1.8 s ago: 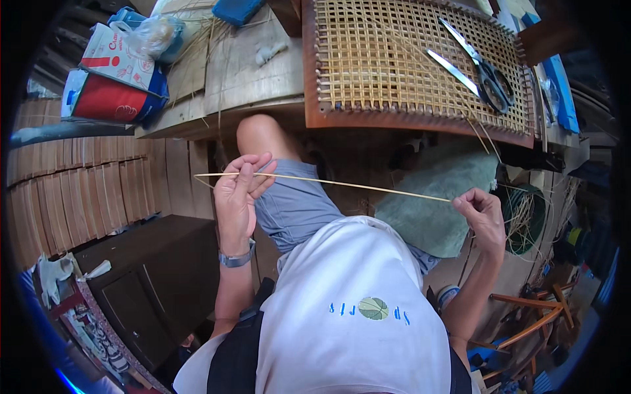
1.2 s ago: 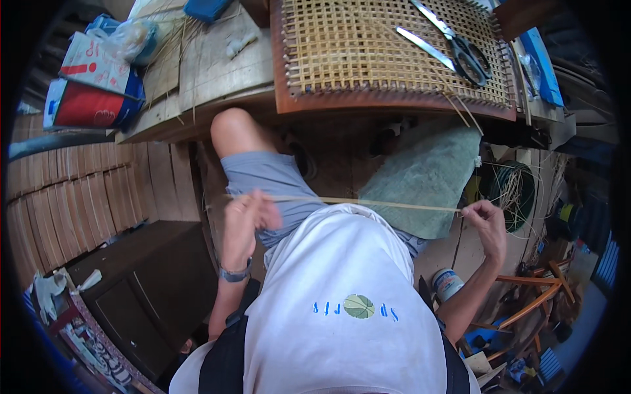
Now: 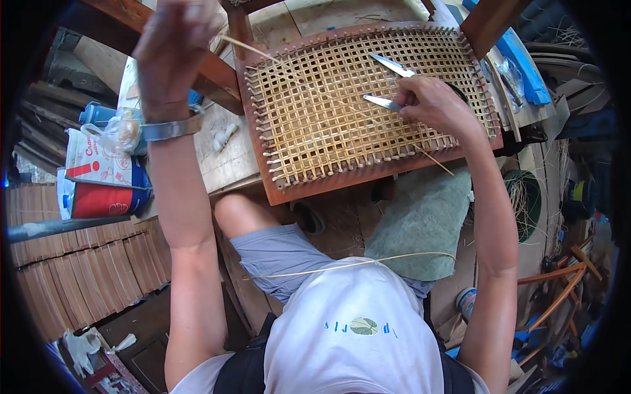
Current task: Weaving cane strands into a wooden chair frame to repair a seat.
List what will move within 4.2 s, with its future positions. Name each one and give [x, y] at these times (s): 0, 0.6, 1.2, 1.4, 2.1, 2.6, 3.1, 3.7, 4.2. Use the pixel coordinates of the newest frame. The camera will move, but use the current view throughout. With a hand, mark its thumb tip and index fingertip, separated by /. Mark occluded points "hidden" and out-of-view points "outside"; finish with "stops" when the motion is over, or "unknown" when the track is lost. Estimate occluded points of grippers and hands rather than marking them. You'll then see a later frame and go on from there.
thin cane weaving strand: [266, 56] [314, 79] [305, 84] [306, 83] [353, 91] [320, 82] [326, 80] [363, 100] [331, 89]
flat metal blade tool: [385, 102] [338, 95] [335, 117] [332, 116] [364, 102] [346, 122] [332, 89] [372, 104] [360, 130]
left hand: [168, 5]/[191, 9] [305, 70]/[296, 66] [305, 64]/[304, 57] [306, 66]/[304, 57] [345, 91]/[339, 84] [316, 75]/[309, 64] [324, 85]/[323, 67] [357, 101]/[349, 97] [332, 76]/[319, 65]
right hand: [408, 111]/[408, 103] [350, 101]/[352, 105] [325, 94]/[328, 102] [321, 90]/[326, 98] [368, 105]/[385, 116] [332, 97]/[337, 107] [335, 87]/[352, 98] [376, 109]/[387, 120] [341, 102]/[349, 113]

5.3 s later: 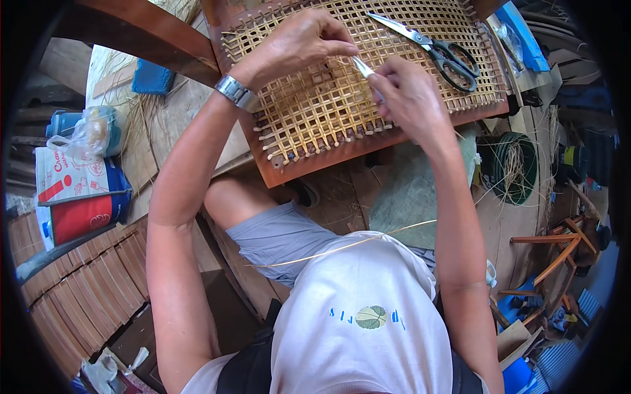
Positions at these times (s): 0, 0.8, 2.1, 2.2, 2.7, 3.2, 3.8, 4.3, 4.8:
thin cane weaving strand: [350, 57] [342, 46] [314, 50] [332, 56] [383, 73] [469, 114] [348, 38] [343, 50] [348, 55]
flat metal blade tool: [367, 73] hidden [362, 64] [389, 74] [485, 125] [499, 156] [388, 110] [382, 105] [371, 80]
left hand: [352, 53]/[339, 52] [353, 54]/[340, 39] [281, 39]/[275, 36] [284, 38]/[281, 35] [286, 40]/[287, 31] [433, 95]/[429, 86] [348, 37]/[334, 38] [346, 37]/[333, 32] [357, 43]/[349, 40]
right hand: [372, 73]/[385, 85] [352, 57]/[369, 68] [366, 71]/[376, 72] [386, 79]/[396, 82] [467, 120]/[481, 130] [485, 150]/[489, 156] [372, 76]/[377, 88] [365, 71]/[370, 79] [367, 69]/[372, 83]

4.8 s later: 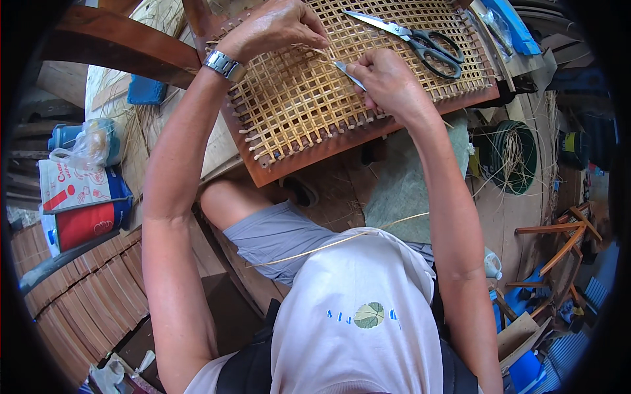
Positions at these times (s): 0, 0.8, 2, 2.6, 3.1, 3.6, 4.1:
thin cane weaving strand: [325, 54] [377, 75] [365, 74] [354, 66] [354, 68] [377, 78] [367, 74]
flat metal blade tool: [352, 77] [386, 81] [397, 88] [400, 111] [395, 107] [403, 89] [383, 86]
left hand: [332, 41]/[326, 40] [371, 77]/[375, 66] [350, 57]/[342, 42] [353, 55]/[344, 44] [352, 57]/[344, 45] [363, 70]/[358, 57] [364, 59]/[353, 58]
right hand: [347, 66]/[353, 79] [400, 79]/[421, 90] [396, 82]/[423, 93] [379, 85]/[383, 91] [371, 79]/[376, 92] [402, 82]/[425, 88] [394, 84]/[404, 81]

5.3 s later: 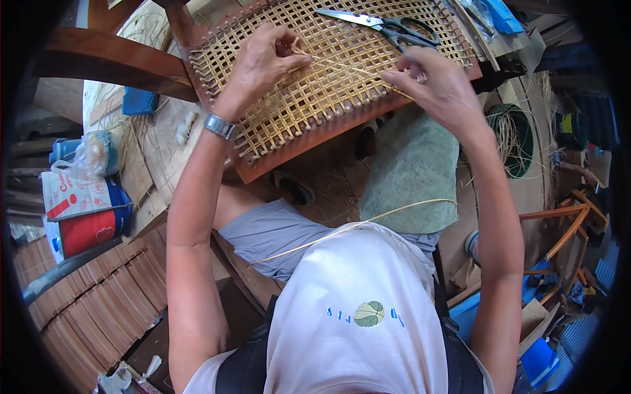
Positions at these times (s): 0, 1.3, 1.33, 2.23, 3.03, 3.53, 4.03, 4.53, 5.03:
thin cane weaving strand: [343, 66] [393, 35] [385, 38] [351, 61] [374, 76] [429, 90] [374, 66] [372, 72] [384, 75]
flat metal blade tool: hidden [434, 91] [424, 88] [372, 77] [428, 91] [462, 103] [394, 85] [392, 82] [417, 85]
left hand: [309, 58]/[297, 48] [385, 46]/[383, 51] [380, 46]/[376, 49] [349, 49]/[339, 50] [361, 62]/[357, 57] [391, 75]/[392, 63] [378, 55]/[368, 59] [368, 55]/[359, 47] [378, 72]/[370, 60]
right hand: [396, 71]/[414, 75] [441, 100]/[441, 94] [434, 97]/[433, 90] [380, 72]/[394, 71] [379, 66]/[393, 67] [472, 110]/[489, 124] [409, 79]/[417, 76] [398, 70]/[408, 71] [390, 74]/[407, 78]

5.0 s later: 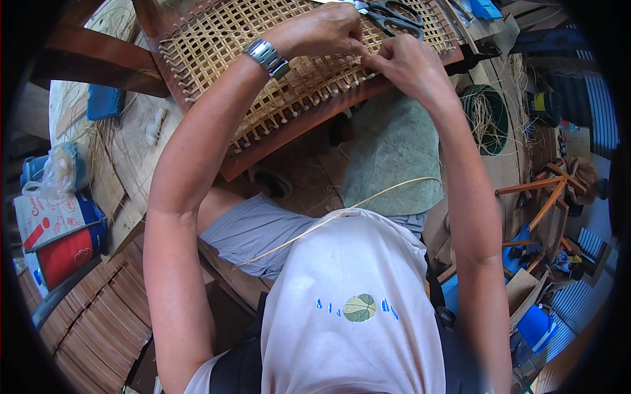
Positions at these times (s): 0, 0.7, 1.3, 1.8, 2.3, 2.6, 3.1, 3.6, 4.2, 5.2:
thin cane weaving strand: [365, 57] [432, 69] [374, 53] [372, 53] [369, 56] [363, 55] [373, 62] [376, 63] [400, 70] [416, 71]
flat metal blade tool: [400, 66] [445, 73] [394, 65] hidden hidden hidden [401, 67] [386, 43] hidden [401, 78]
left hand: [359, 54]/[349, 43] [398, 62]/[395, 53] [366, 40]/[355, 45] [362, 36]/[344, 36] [366, 42]/[358, 30] [366, 45]/[354, 36] [365, 44]/[358, 30] [368, 50]/[359, 42] [361, 57]/[355, 48] [360, 103]/[351, 62]
right hand: [371, 56]/[388, 60] [455, 77]/[473, 92] [414, 62]/[418, 58] [395, 58]/[403, 58] [388, 64]/[394, 61] [392, 68]/[398, 60] [407, 70]/[413, 62] [382, 61]/[394, 62] [407, 66]/[412, 67] [406, 84]/[412, 80]

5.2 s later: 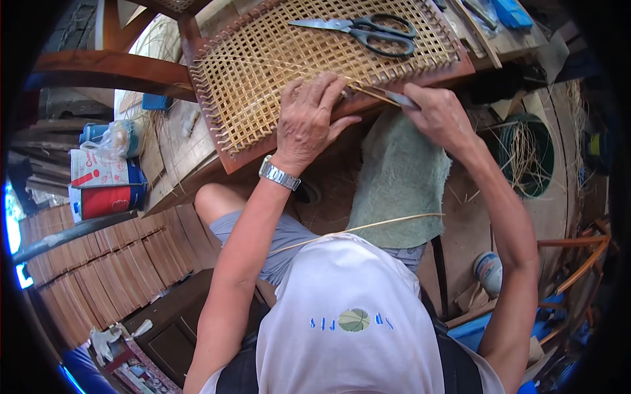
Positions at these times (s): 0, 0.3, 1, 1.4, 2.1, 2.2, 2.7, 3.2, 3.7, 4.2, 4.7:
long thin cane strand: [350, 230] [350, 230] [350, 230] [350, 230] [331, 224] [342, 223] [355, 230] [346, 233] [338, 233] [344, 232] [358, 230]
thin cane weaving strand: [373, 88] [378, 91] [331, 112] stops
flat metal blade tool: [399, 98] [416, 101] [399, 200] [305, 201] [296, 203] [303, 213] [310, 240] [236, 274] hidden hidden hidden
left hand: [356, 122]/[343, 82] [362, 120]/[349, 80] [362, 189]/[368, 172] [295, 177]/[313, 176] [298, 206]/[298, 196] [312, 226]/[306, 211] [324, 251]/[324, 246] [255, 281]/[255, 280] [226, 286]/[228, 283] [216, 280]/[216, 278] [222, 282]/[222, 277]
right hand: [405, 104]/[413, 100] [408, 105]/[423, 104] [405, 183]/[403, 177] [354, 184]/[351, 173] [327, 226]/[340, 232] [338, 231]/[350, 244] [361, 226]/[356, 223] [406, 209]/[405, 197] [458, 176]/[461, 163] [515, 164]/[517, 160] [523, 165]/[526, 162]

